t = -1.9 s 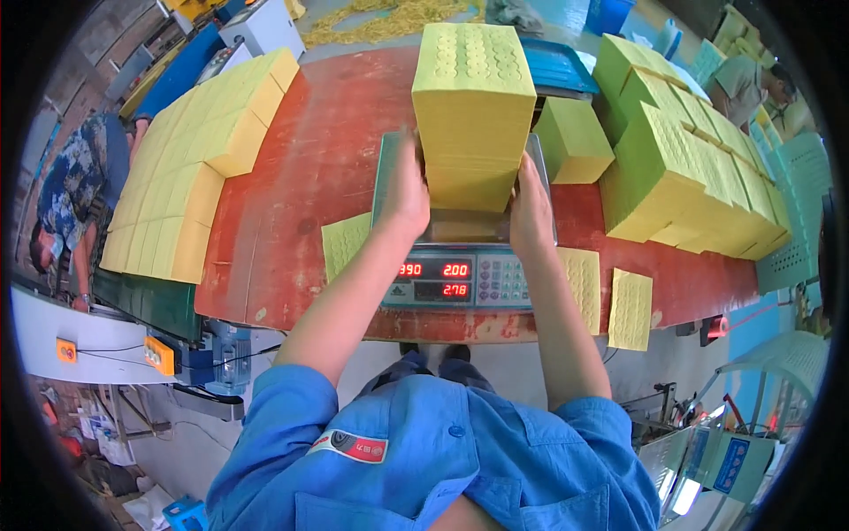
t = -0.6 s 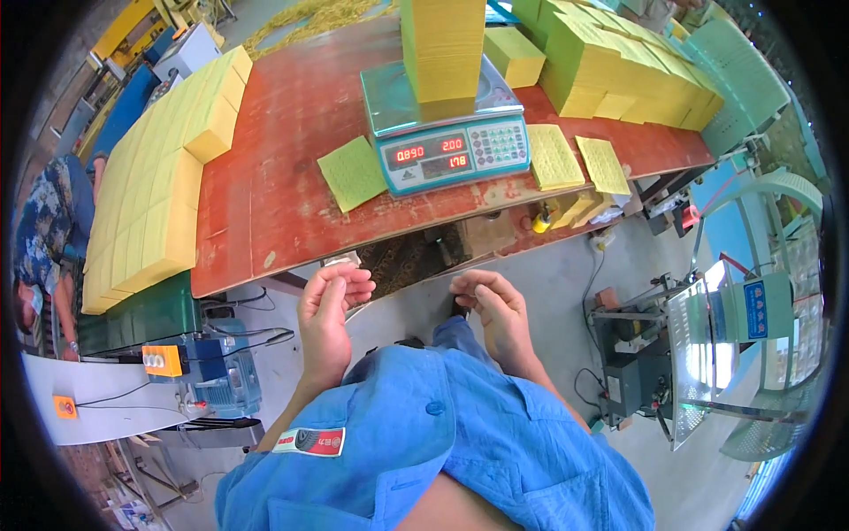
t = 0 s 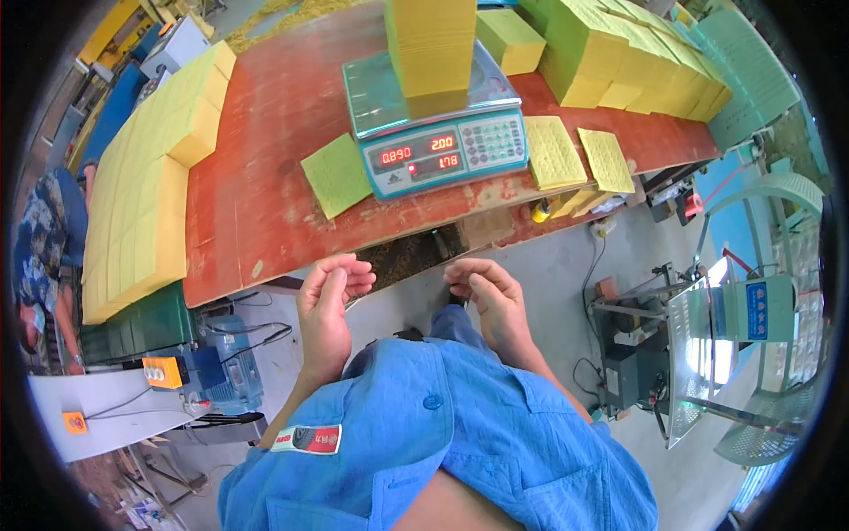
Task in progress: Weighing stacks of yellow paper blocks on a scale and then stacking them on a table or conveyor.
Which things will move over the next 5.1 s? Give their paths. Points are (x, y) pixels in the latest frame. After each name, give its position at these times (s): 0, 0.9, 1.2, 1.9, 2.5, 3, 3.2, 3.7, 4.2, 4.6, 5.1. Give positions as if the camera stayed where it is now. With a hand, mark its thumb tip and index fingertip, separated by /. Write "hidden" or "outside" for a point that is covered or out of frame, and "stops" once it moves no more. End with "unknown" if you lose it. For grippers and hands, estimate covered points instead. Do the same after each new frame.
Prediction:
tall yellow paper stack: (432, 40) (432, 40) (432, 40) (432, 40) (432, 40) (432, 40) (432, 40) (432, 40) (432, 40) (432, 40) (422, 22)
thin bunch of yellow sheets: hidden (545, 143) (544, 147) (562, 178) (573, 112) outside outside outside outside outside outside
left hand: (337, 269)/(353, 259) (553, 185)/(555, 170) (554, 189)/(553, 180) (565, 220)/(569, 209) (537, 120)/(540, 129) outside outside outside outside outside outside
right hand: (471, 278)/(457, 266) (587, 210)/(579, 199) (592, 208)/(584, 199) (589, 205)/(580, 204) (610, 147)/(605, 150) outside outside outside outside outside (480, 0)/outside

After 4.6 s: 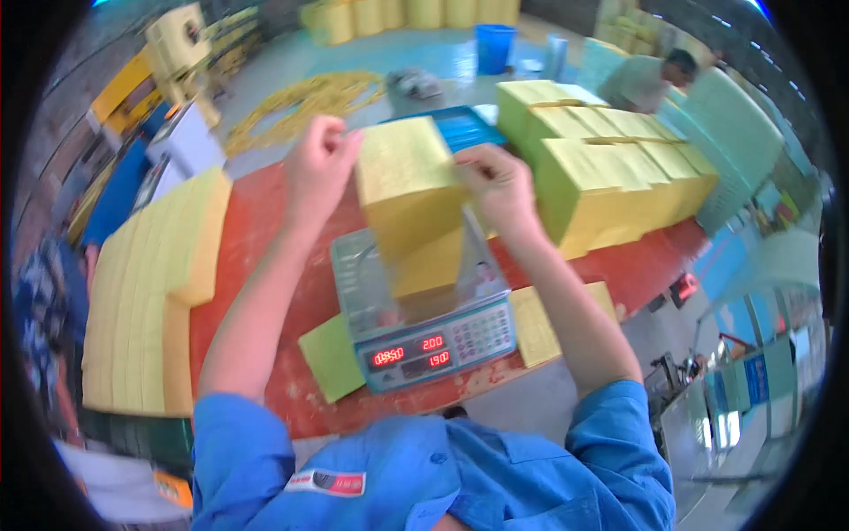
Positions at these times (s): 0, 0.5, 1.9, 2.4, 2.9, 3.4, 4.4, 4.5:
tall yellow paper stack: (413, 206) (413, 218) (413, 209) (400, 213) (436, 245) (454, 240) (636, 263) (650, 258)
left hand: (363, 139)/(349, 140) (422, 180)/(424, 151) (333, 233)/(339, 226) (366, 231)/(382, 228) (374, 244)/(405, 249) (429, 190)/(438, 207) (637, 244)/(637, 252) (650, 241)/(649, 248)
right hand: (461, 168)/(458, 164) (470, 196)/(464, 190) (479, 230)/(472, 226) (450, 234)/(438, 225) (484, 283)/(473, 269) (491, 297)/(486, 295) (643, 317)/(630, 307) (654, 308)/(643, 300)

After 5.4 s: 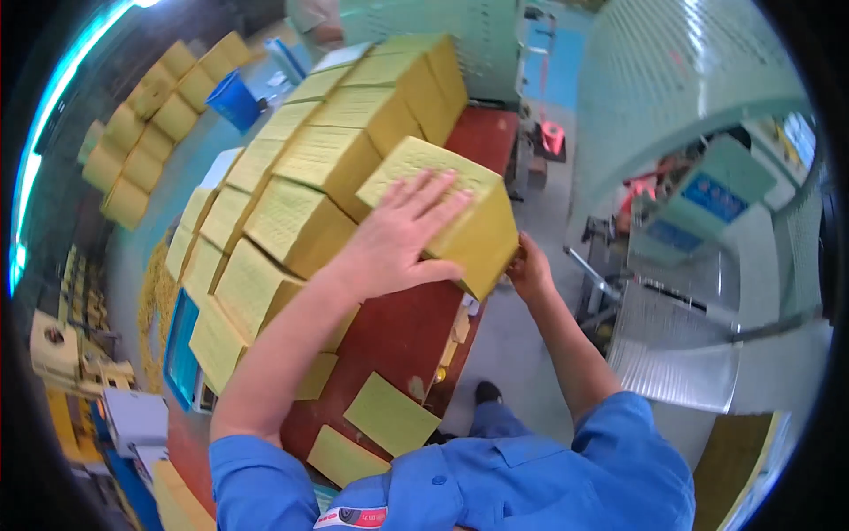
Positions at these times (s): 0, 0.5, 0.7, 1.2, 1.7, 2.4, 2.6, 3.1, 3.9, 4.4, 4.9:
tall yellow paper stack: (448, 216) (474, 183) (487, 134) (497, 97) (493, 90) stops
yellow paper block: outside outside outside outside outside outside outside outside outside (221, 526) outside
left hand: (457, 265)/(469, 196) (468, 222)/(502, 171) (492, 160)/(517, 109) (506, 103)/(522, 62) (500, 92)/(514, 54) (472, 295)/(459, 254) (373, 426)/(357, 415) outside outside outside/(202, 528) outside
right hand: (521, 240)/(506, 240) (510, 255)/(497, 252) (523, 197)/(512, 197) (521, 151)/(521, 153) (508, 150)/(518, 146) (483, 282)/(493, 233) (415, 387)/(398, 348) outside (196, 527)/(190, 526) (211, 530)/(211, 527) outside

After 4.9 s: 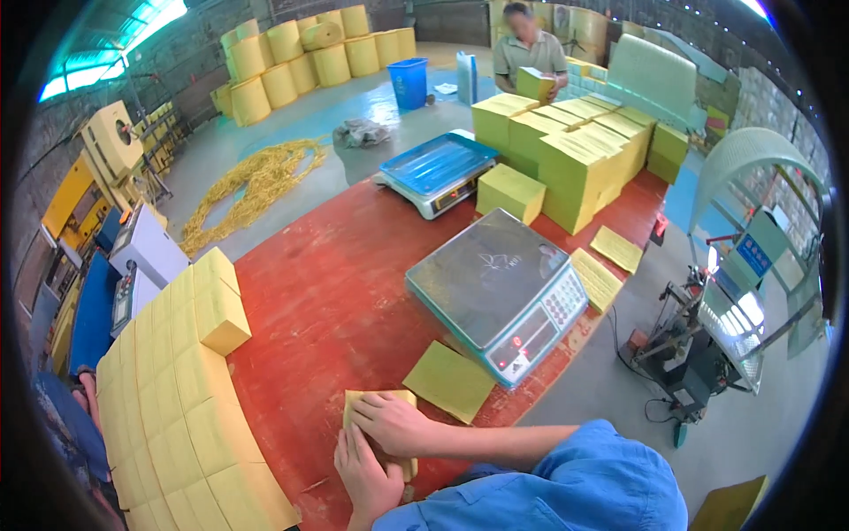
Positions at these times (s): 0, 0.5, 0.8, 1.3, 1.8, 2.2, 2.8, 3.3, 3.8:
yellow paper block: (381, 431) (405, 455) (424, 448) (442, 468) (512, 316) (486, 246) (499, 261) (489, 263) (489, 263)
left hand: (386, 459)/(350, 424) (415, 463)/(375, 443) (439, 460)/(399, 445) (443, 482)/(411, 470) (471, 348)/(480, 320) (451, 270)/(469, 251) (524, 289)/(509, 262) (465, 333)/(437, 312) (238, 357)/(221, 350)
right hand: (363, 434)/(354, 419) (402, 457)/(394, 446) (490, 454)/(482, 453) (488, 459)/(469, 467) (555, 315)/(548, 298) (495, 218)/(485, 215) (452, 242)/(440, 237) (405, 258)/(379, 245) (239, 327)/(229, 320)

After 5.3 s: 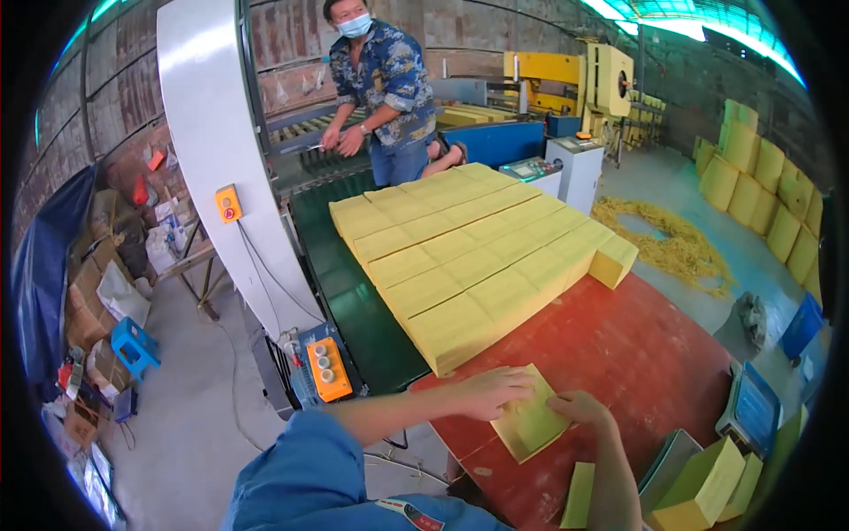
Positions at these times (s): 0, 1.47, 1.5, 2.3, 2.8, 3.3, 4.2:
yellow paper block: (529, 413) (442, 452) (441, 457) (744, 460) (739, 466) stops
left hand: (503, 407)/(529, 390) (414, 441)/(437, 436) (414, 457)/(437, 442) (756, 439)/(737, 444) (753, 445)/(733, 449) (729, 434)/(722, 436) (708, 461)/(706, 460)
right hand: (550, 403)/(552, 406) (476, 476)/(459, 473) (479, 479)/(466, 475) (752, 473)/(747, 463) (744, 479)/(740, 467) (740, 486)/(738, 474) (724, 521)/(721, 496)

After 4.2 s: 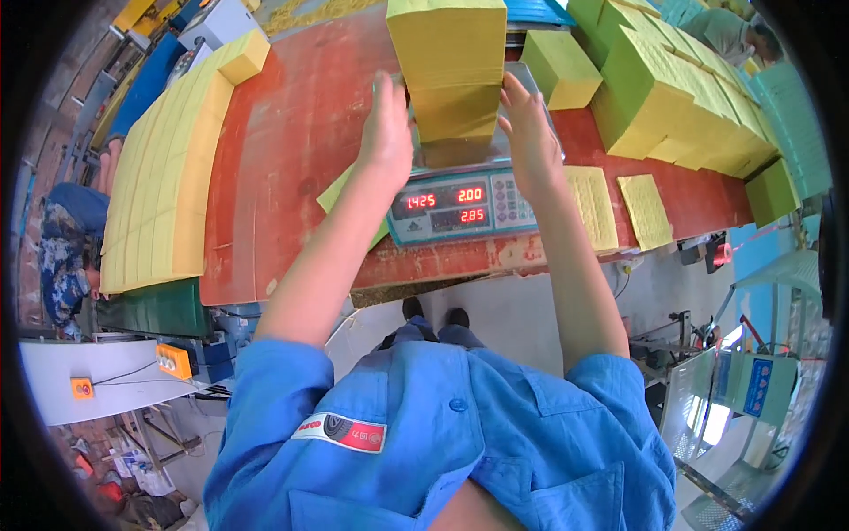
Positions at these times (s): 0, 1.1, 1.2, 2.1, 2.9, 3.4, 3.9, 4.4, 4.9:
thin bunch of yellow sheets: hidden hidden hidden (585, 204) (605, 262) (591, 211) outside outside outside
left hand: (382, 72)/(417, 73) (342, 305)/(367, 293) (348, 306)/(375, 295) (581, 244)/(583, 234) (602, 307)/(603, 294) (557, 238)/(549, 247) outside outside/(407, 7) outside/(400, 17)
right hand: (538, 93)/(503, 80) (521, 353)/(507, 323) (522, 360)/(508, 331) (655, 310)/(646, 296) (617, 284)/(608, 274) (617, 243)/(611, 229) outside outside outside

